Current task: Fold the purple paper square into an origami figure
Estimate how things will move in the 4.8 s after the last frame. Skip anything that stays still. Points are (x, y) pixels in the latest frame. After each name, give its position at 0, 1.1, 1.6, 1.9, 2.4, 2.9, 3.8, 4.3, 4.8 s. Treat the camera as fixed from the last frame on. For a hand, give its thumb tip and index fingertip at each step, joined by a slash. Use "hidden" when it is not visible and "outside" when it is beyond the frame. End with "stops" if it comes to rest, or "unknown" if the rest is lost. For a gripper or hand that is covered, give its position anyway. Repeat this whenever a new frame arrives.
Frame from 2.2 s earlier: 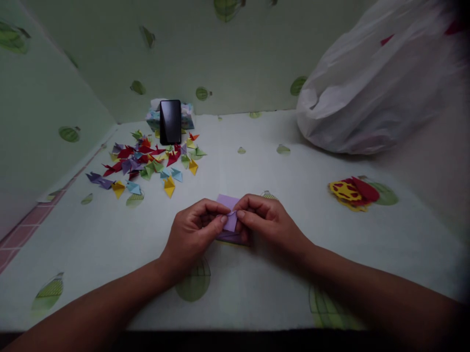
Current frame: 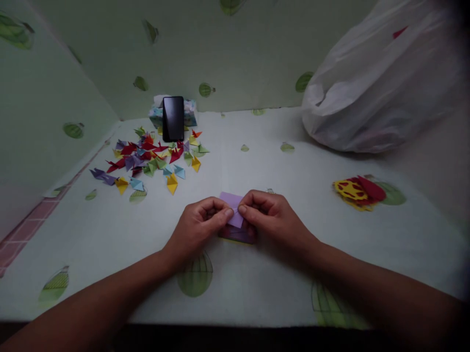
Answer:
folded purple origami paper: (235, 217) (232, 210) (232, 206) (233, 211) (232, 212) (231, 214) (232, 219) (232, 225) (233, 227)
left hand: (233, 211)/(232, 219) (231, 210)/(230, 206) (230, 211)/(225, 213) (232, 216)/(227, 220) (232, 217)/(223, 220) (231, 217)/(222, 221) (233, 214)/(230, 206) stops
right hand: (238, 209)/(245, 219) (237, 213)/(239, 216) (237, 213)/(242, 216) (236, 208)/(241, 213) (237, 210)/(247, 220) (234, 213)/(244, 220) (236, 218)/(233, 215) (237, 221)/(235, 221) (238, 220)/(237, 221)

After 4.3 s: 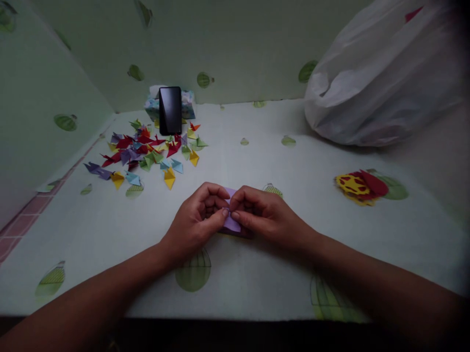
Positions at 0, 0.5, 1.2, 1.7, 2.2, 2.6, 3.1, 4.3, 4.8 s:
folded purple origami paper: (231, 220) (231, 222) (228, 215) (229, 211) (229, 216) (227, 214) (231, 202) (229, 207) (228, 210)
left hand: (231, 212)/(228, 200) (233, 213)/(228, 203) (230, 208)/(220, 198) (232, 207)/(230, 195) (232, 208)/(225, 213) (230, 205)/(223, 213) (223, 198)/(229, 191) (229, 207)/(220, 209) (229, 207)/(216, 205)
right hand: (235, 216)/(234, 216) (236, 215)/(235, 216) (231, 210)/(233, 213) (233, 211)/(241, 223) (231, 211)/(241, 228) (228, 214)/(239, 227) (235, 201)/(246, 214) (233, 207)/(239, 221) (228, 208)/(238, 223)

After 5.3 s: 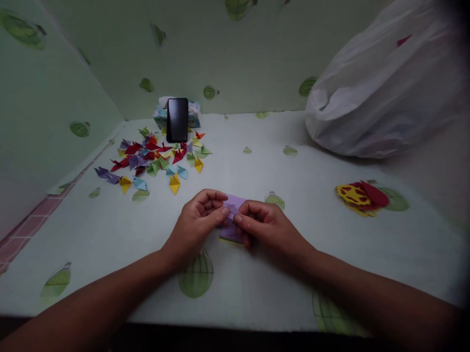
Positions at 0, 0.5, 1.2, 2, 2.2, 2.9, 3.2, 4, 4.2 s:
folded purple origami paper: (231, 214) (231, 220) (231, 213) (235, 212) (234, 210) (232, 220) (234, 222) stops
left hand: (232, 209)/(227, 200) (236, 211)/(229, 218) (227, 203)/(222, 214) (231, 208)/(226, 217) (231, 209)/(226, 217) (234, 209)/(231, 221) stops
right hand: (231, 216)/(241, 228) (232, 218)/(241, 230) (235, 212)/(242, 227) (236, 210)/(242, 221) (235, 213)/(240, 218) (238, 216)/(243, 220) (237, 216)/(243, 222) (235, 218)/(245, 226) (235, 220)/(246, 227)

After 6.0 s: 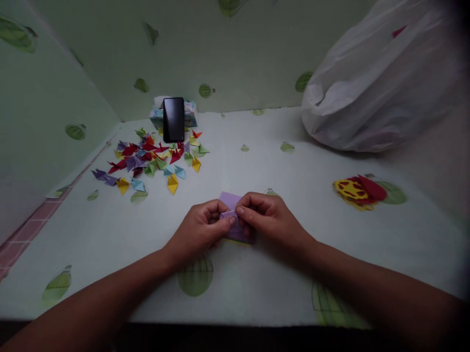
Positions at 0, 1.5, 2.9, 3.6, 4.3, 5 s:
folded purple origami paper: (230, 216) (228, 208) (228, 207) (229, 211) (227, 210) (230, 207)
left hand: (240, 217)/(232, 224) (230, 211)/(222, 215) (229, 206)/(226, 214) (230, 209)/(226, 218) (232, 212)/(227, 220) (230, 208)/(225, 206)
right hand: (235, 210)/(242, 221) (236, 210)/(235, 210) (237, 207)/(239, 217) (235, 211)/(244, 219) (232, 212)/(241, 222) (234, 207)/(240, 213)

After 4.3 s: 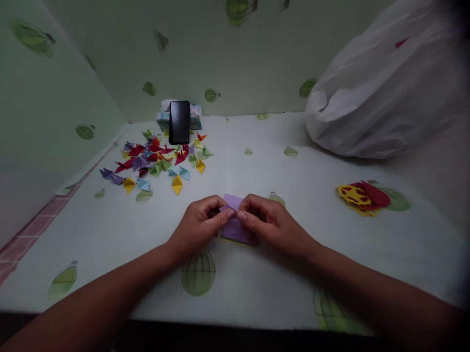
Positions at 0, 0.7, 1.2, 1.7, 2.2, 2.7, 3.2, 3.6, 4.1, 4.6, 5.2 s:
left hand: (236, 214)/(230, 221) (234, 209)/(229, 207) (232, 209)/(227, 208) (234, 211)/(228, 212) (232, 207)/(223, 199) (234, 208)/(230, 212) (236, 210)/(227, 206) (236, 209)/(228, 209) (232, 215)/(231, 217) (235, 215)/(232, 216) (233, 216)/(233, 220)

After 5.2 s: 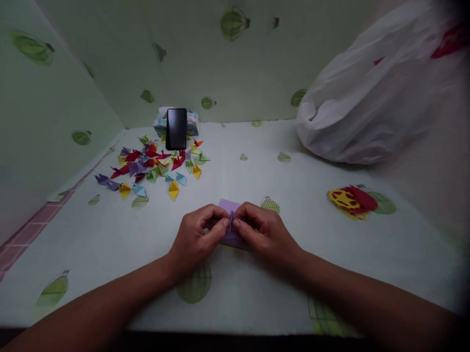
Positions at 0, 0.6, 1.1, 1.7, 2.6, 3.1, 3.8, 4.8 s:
right hand: (235, 223)/(238, 231) (232, 225)/(226, 210) (238, 219)/(239, 217) (231, 225)/(237, 223) (232, 226)/(234, 218) (233, 223)/(234, 224) (238, 225)/(237, 226) (239, 223)/(239, 227)

